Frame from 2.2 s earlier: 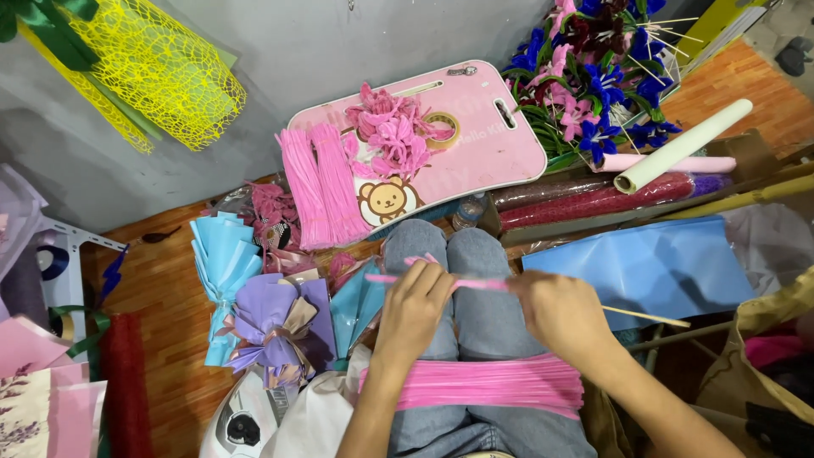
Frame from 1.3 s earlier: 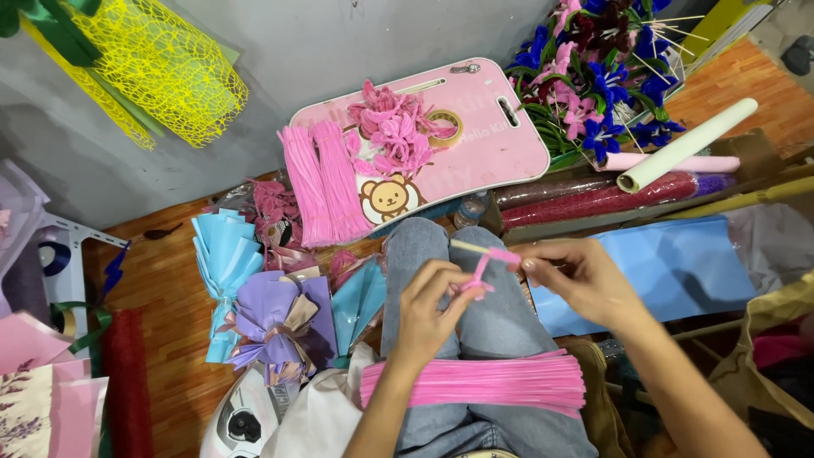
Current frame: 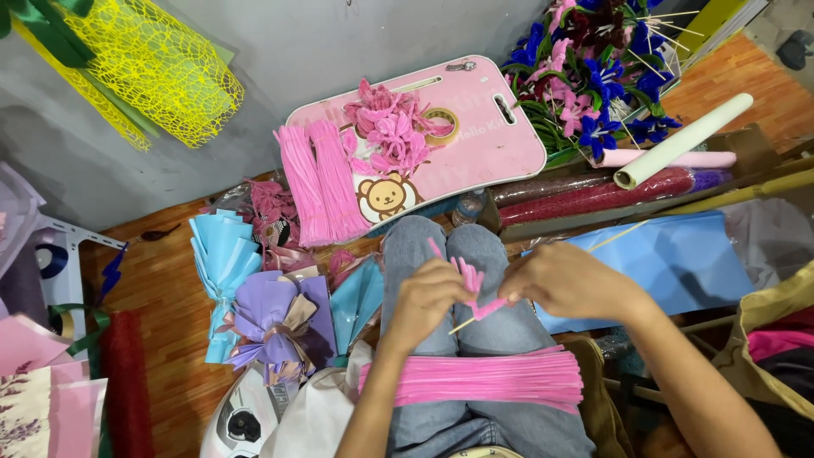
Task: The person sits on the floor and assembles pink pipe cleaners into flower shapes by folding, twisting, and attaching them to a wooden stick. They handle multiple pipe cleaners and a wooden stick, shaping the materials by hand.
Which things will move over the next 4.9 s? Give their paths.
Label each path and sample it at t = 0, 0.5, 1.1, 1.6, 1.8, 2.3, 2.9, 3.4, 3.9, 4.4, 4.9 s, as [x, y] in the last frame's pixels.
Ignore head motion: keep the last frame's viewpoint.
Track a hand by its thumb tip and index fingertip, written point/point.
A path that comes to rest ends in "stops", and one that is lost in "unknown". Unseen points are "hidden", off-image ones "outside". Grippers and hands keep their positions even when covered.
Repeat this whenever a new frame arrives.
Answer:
thin wooden stick: [544, 279] [508, 289] [501, 276] [500, 276] [500, 280] [529, 288] [531, 288] [533, 259] [548, 263] [486, 346] [536, 289]
pink pipe cleaner flower piece: [468, 282] [443, 258] [433, 262] [431, 258] [433, 258] [380, 250] [413, 251] [428, 255] [486, 293] [426, 260] [465, 298]
left hand: [470, 290]/[467, 304] [435, 260]/[436, 272] [434, 267]/[427, 269] [436, 257]/[430, 257] [435, 256]/[430, 257] [380, 245]/[378, 247] [393, 260]/[391, 263] [406, 265]/[402, 274] [455, 295]/[454, 295] [425, 271]/[421, 273] [446, 282]/[443, 289]
right hand: [516, 288]/[509, 307] [482, 272]/[469, 265] [471, 269]/[471, 262] [480, 267]/[478, 274] [484, 264]/[482, 281] [507, 278]/[505, 289] [534, 293]/[524, 258] [537, 273]/[522, 248] [528, 256]/[519, 237] [479, 355]/[460, 357] [506, 287]/[502, 289]

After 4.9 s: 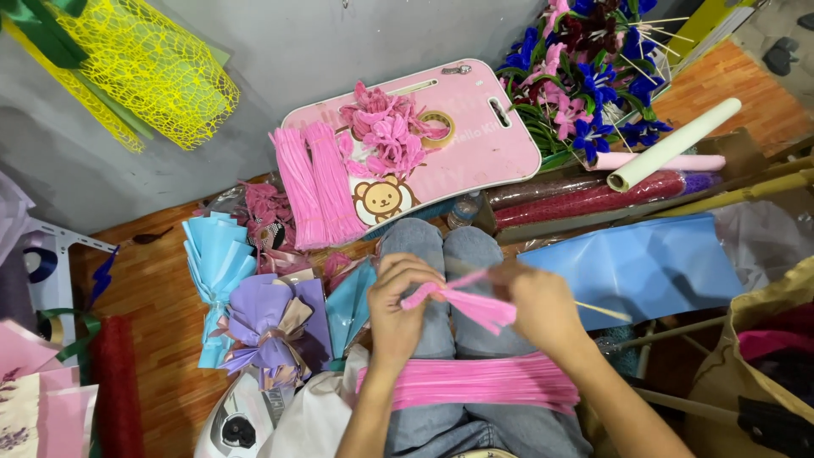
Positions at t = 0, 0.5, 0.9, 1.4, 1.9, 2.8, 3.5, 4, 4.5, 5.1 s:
thin wooden stick: [534, 290] [532, 270] [538, 317] [499, 337] [489, 322] [484, 282] [497, 300] [497, 286] [487, 283] [490, 280]
pink pipe cleaner flower piece: [464, 299] [474, 319] [426, 337] [423, 314] [426, 310] [440, 306] [425, 307] [430, 283] [448, 285] [420, 276]
left hand: [445, 283]/[442, 290] [459, 311]/[459, 315] [420, 321]/[433, 317] [425, 302]/[424, 306] [421, 286]/[421, 295] [433, 289]/[433, 301] [425, 290]/[429, 301] [435, 280]/[425, 285] [431, 270]/[433, 279] [443, 284]/[437, 284]
right hand: [504, 288]/[500, 290] [511, 270]/[489, 271] [523, 320]/[515, 336] [496, 323]/[491, 340] [484, 317]/[471, 335] [481, 281]/[466, 282] [475, 292]/[459, 293] [482, 289]/[475, 301] [469, 282]/[461, 283] [483, 274]/[469, 287]

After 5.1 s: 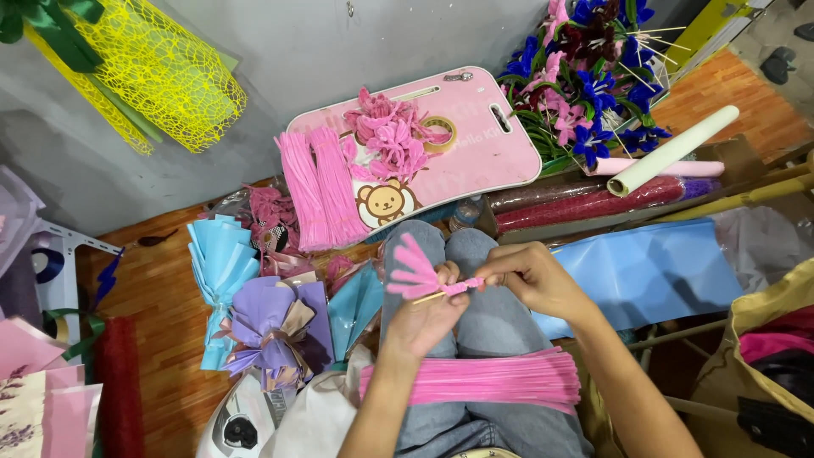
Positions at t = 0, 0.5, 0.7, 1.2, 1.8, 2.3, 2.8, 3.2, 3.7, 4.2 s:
thin wooden stick: [490, 279] [481, 280] [475, 287] [525, 286] [514, 275] [548, 279] [456, 340] [461, 324] stops
pink pipe cleaner flower piece: [421, 276] [405, 290] [437, 287] [448, 258] [448, 261] [404, 244] [424, 250] [448, 265] [447, 271] [439, 264]
left hand: [444, 284]/[438, 284] [433, 283]/[428, 289] [416, 265]/[420, 279] [432, 261]/[429, 267] [432, 266]/[426, 269] [391, 254]/[386, 260] [408, 264]/[404, 270] [431, 276]/[426, 277] [435, 280]/[429, 285] [422, 277]/[431, 287]
right hand: [483, 273]/[469, 286] [462, 279]/[451, 290] [464, 288]/[453, 296] [488, 280]/[490, 291] [494, 275]/[495, 286] [533, 280]/[521, 277] [445, 351]/[453, 347] [478, 281]/[471, 274] [470, 309]/[458, 313] [513, 294]/[511, 297]

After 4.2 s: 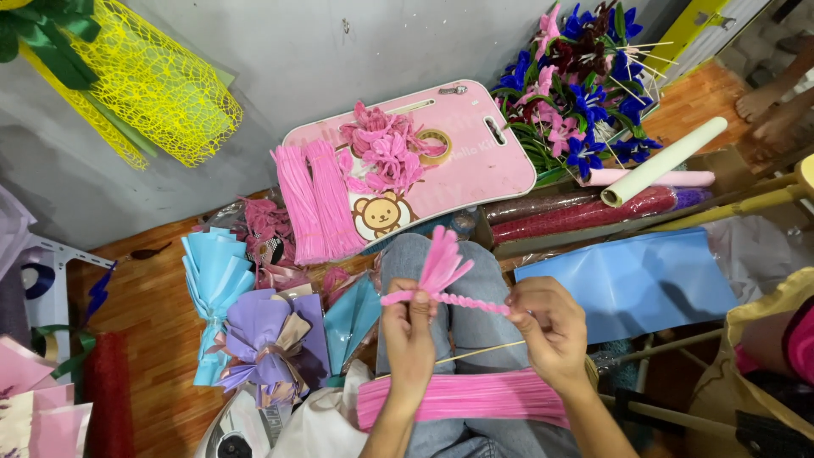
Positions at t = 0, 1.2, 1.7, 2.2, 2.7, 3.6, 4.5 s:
pink pipe cleaner flower piece: [439, 280] [440, 264] [491, 332] [481, 365] [478, 367] [481, 371] [469, 349]
left hand: [422, 292]/[431, 303] [432, 288]/[425, 296] [479, 333]/[476, 332] [471, 327]/[465, 349] [477, 339]/[481, 345] [484, 341]/[472, 357] [470, 323]/[468, 338]
right hand: [514, 310]/[511, 313] [539, 276]/[548, 256] [489, 324]/[477, 325] [516, 333]/[505, 336] [515, 325]/[509, 318] [516, 343]/[507, 344] [540, 326]/[544, 337]

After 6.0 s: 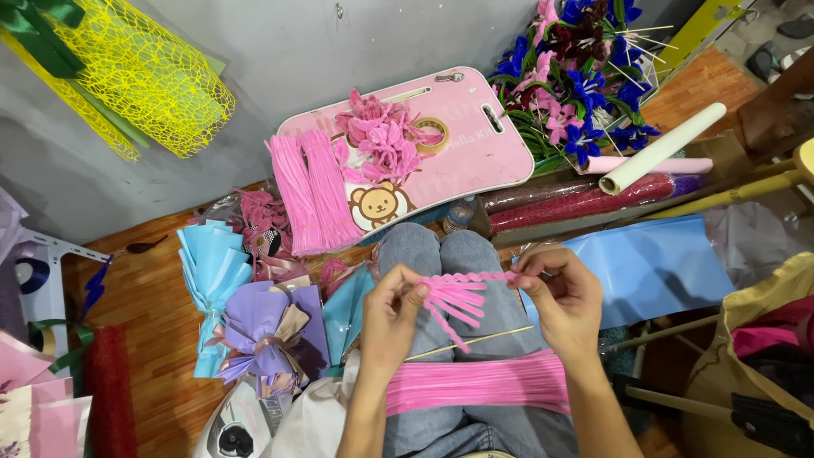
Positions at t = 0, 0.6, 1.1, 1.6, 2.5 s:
pink pipe cleaner flower piece: [450, 295] [444, 284] [415, 248] [474, 264] [472, 273]
left hand: [428, 282]/[427, 297] [405, 285]/[415, 295] [402, 269]/[404, 271] [462, 288]/[455, 292] [467, 297]/[452, 309]
right hand: [518, 274]/[527, 278] [527, 253]/[521, 262] [579, 244]/[577, 229] [471, 277]/[465, 268] [480, 289]/[471, 295]

